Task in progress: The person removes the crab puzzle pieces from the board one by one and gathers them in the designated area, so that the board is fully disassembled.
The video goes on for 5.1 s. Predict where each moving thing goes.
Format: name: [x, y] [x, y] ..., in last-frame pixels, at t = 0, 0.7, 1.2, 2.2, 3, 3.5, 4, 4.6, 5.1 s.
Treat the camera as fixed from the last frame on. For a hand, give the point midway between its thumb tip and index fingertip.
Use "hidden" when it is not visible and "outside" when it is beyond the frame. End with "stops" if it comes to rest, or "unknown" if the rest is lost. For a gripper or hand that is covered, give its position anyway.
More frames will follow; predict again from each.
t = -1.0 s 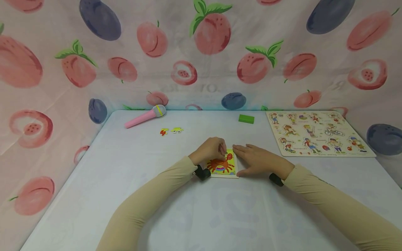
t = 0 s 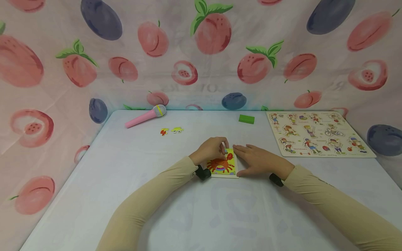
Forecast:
yellow puzzle piece with red crab claw: [229, 154] [230, 154] [230, 152] [197, 125] [189, 129] stops
left hand: [228, 154] [229, 153] [229, 150] [196, 125] [187, 129] [187, 130] [189, 126] [209, 156] [209, 162]

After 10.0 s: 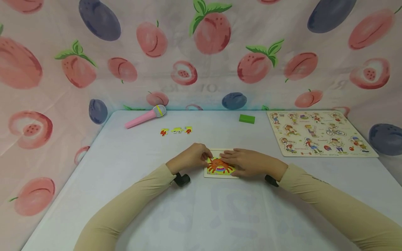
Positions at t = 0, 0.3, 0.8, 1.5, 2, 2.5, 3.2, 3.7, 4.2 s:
puzzle piece with crab's left side and legs: [212, 162] [212, 160] [200, 154] [163, 139] stops
left hand: [212, 162] [211, 160] [199, 155] [162, 140] [161, 141] [161, 140] [160, 140] [161, 139] [195, 144]

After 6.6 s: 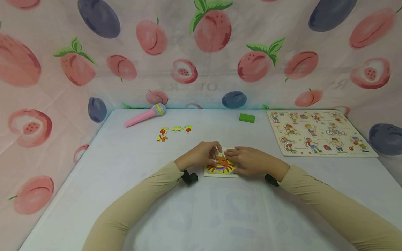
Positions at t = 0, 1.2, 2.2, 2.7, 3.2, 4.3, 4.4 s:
orange puzzle piece with crab's central body: [220, 160] [219, 159] [217, 158] [190, 138] [173, 136] stops
left hand: [221, 159] [218, 159] [215, 157] [189, 138] [173, 136] stops

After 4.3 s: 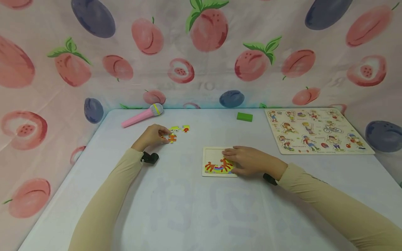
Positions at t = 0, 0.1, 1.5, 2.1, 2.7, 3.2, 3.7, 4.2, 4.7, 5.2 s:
left hand: [171, 138] [171, 138] [219, 162] [225, 162] stops

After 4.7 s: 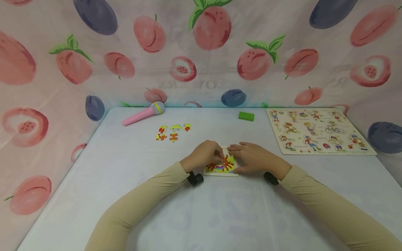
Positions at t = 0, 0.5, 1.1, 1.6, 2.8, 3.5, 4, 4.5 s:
puzzle piece with crab's right side and legs: [229, 160] [228, 160] [227, 158] [227, 158] [193, 133] [185, 136] stops
left hand: [224, 162] [224, 162] [223, 159] [226, 157] [193, 131] [185, 132] [185, 134] [189, 136]

